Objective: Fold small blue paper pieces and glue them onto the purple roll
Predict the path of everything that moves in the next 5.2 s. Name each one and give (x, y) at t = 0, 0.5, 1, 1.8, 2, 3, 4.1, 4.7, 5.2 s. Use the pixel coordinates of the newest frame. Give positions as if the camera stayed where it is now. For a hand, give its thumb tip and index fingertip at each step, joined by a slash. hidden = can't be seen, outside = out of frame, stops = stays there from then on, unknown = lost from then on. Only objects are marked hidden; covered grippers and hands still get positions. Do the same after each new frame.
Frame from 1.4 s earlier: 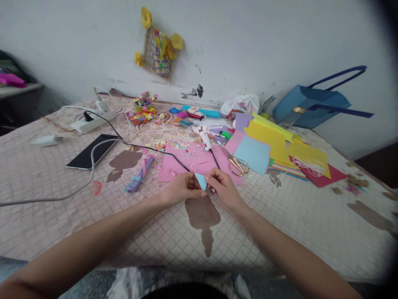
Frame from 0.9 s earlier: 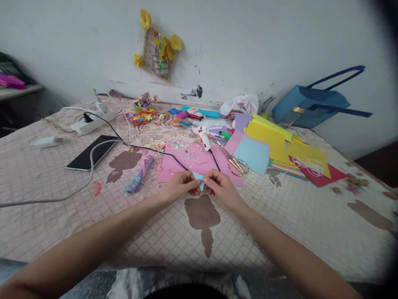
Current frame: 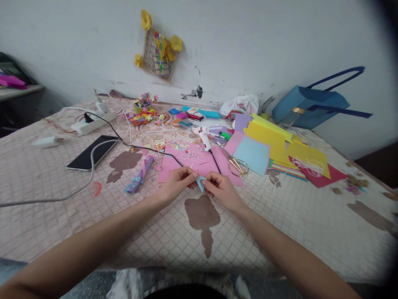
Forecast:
small light blue paper piece: (201, 183) (201, 184) (203, 176) (202, 174) (201, 175) (199, 178) (200, 181) stops
left hand: (201, 175)/(197, 180) (202, 177)/(197, 181) (202, 179)/(202, 177) (203, 177)/(199, 172) (202, 179)/(198, 172) (200, 176)/(197, 169) (200, 174)/(198, 181) (202, 177)/(200, 183) (202, 182)/(198, 179)
right hand: (200, 181)/(206, 187) (204, 178)/(206, 184) (211, 174)/(210, 170) (206, 177)/(208, 182) (206, 176)/(207, 182) (207, 175)/(204, 182) (203, 183)/(207, 189) (207, 176)/(208, 183) (208, 174)/(209, 178)

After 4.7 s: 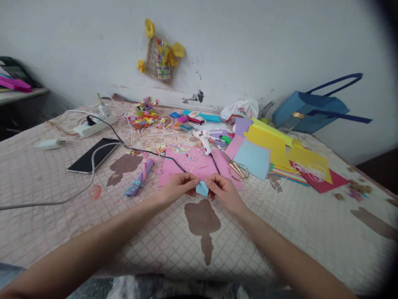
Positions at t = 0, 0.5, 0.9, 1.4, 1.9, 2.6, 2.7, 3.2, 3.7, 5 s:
small light blue paper piece: (202, 189) (204, 186) (204, 183) (204, 178) (203, 180) (202, 180) (201, 180) (201, 181) (200, 181) (201, 188)
left hand: (202, 181)/(200, 187) (203, 186)/(199, 183) (198, 185)/(205, 181) (203, 185)/(200, 182) (202, 183)/(198, 184) (200, 183)/(195, 173) (201, 184)/(195, 173) (202, 184)/(196, 177) (201, 183)/(195, 176) (201, 186)/(198, 179)
right hand: (207, 181)/(208, 188) (208, 179)/(209, 182) (212, 180)/(209, 179) (208, 183)/(209, 181) (207, 182)/(210, 185) (204, 185)/(207, 178) (203, 185)/(204, 182) (204, 184)/(205, 187) (203, 183)/(205, 187) (204, 188)/(207, 193)

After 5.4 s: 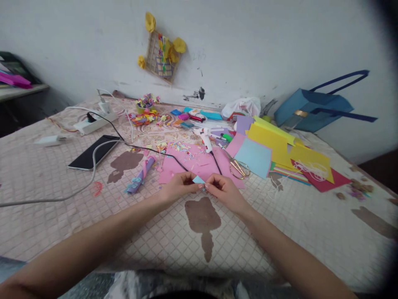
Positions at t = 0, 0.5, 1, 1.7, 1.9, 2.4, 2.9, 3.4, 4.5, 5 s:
small light blue paper piece: (199, 181) (201, 185) (201, 190) (202, 181) (201, 181) (202, 181) (201, 183) (202, 180) (204, 179) (202, 176)
left hand: (205, 187)/(201, 185) (201, 179)/(199, 188) (203, 184)/(199, 188) (204, 184)/(198, 190) (206, 189)/(199, 194) (209, 192)/(201, 196) (201, 177)/(197, 184) (205, 183)/(200, 183) (196, 180)/(202, 178) (197, 180)/(202, 176)
right hand: (205, 185)/(209, 190) (204, 186)/(209, 192) (202, 188)/(209, 193) (204, 183)/(209, 189) (204, 183)/(208, 189) (204, 182)/(209, 188) (202, 185)/(208, 190) (204, 185)/(211, 191) (211, 178)/(213, 170) (213, 182)/(208, 173)

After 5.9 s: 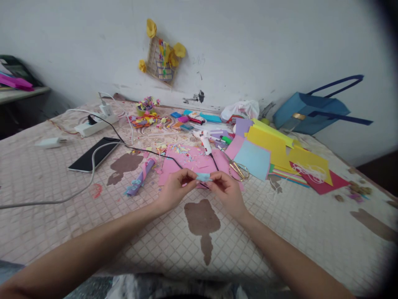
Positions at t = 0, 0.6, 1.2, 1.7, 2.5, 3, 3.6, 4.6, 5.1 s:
small light blue paper piece: (203, 177) (202, 178) (202, 179) (200, 180) (200, 181) (202, 189) (202, 188) (201, 182) (203, 182)
left hand: (200, 182)/(199, 181) (201, 181)/(196, 183) (202, 181)/(196, 182) (200, 182)/(193, 176) (201, 183)/(195, 176) (202, 189)/(200, 178) (204, 183)/(199, 188) (204, 187)/(198, 192) (207, 193)/(199, 194)
right hand: (209, 183)/(209, 182) (206, 182)/(209, 184) (205, 181)/(209, 185) (204, 182)/(209, 177) (203, 182)/(206, 187) (203, 187)/(207, 192) (203, 187)/(207, 193) (204, 183)/(206, 189) (205, 182)/(207, 188)

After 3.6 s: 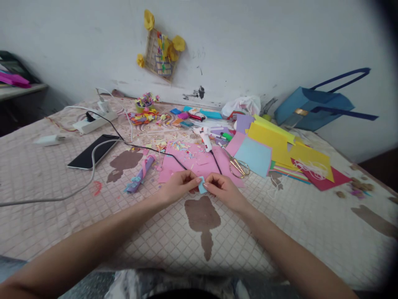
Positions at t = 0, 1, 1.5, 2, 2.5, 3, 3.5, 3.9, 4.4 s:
small light blue paper piece: (202, 185) (201, 179) (203, 179) (201, 180) (200, 182) (199, 188) (204, 177) stops
left hand: (204, 180)/(199, 184) (204, 184)/(198, 189) (207, 190)/(199, 191) (203, 180)/(198, 182) (202, 181)/(197, 185) (201, 178)/(195, 186) (201, 174)/(202, 190) (203, 177)/(202, 186) (200, 173)/(200, 179)
right hand: (203, 184)/(207, 189) (204, 180)/(206, 186) (205, 179)/(207, 185) (204, 180)/(207, 187) (203, 182)/(207, 189) (201, 184)/(204, 190) (208, 177)/(209, 180) (206, 179)/(207, 179) (206, 179)/(205, 179)

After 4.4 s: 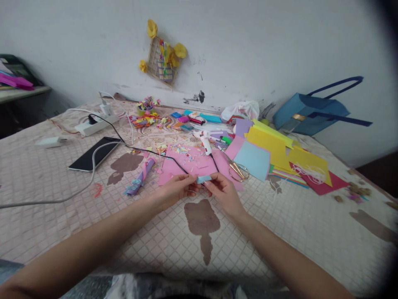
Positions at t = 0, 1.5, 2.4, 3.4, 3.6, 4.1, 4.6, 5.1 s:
small light blue paper piece: (204, 179) (198, 180) (199, 183) (198, 185) (198, 187) stops
left hand: (200, 177)/(200, 183) (199, 179)/(196, 173) (198, 176)/(194, 178) (200, 179)/(197, 180) stops

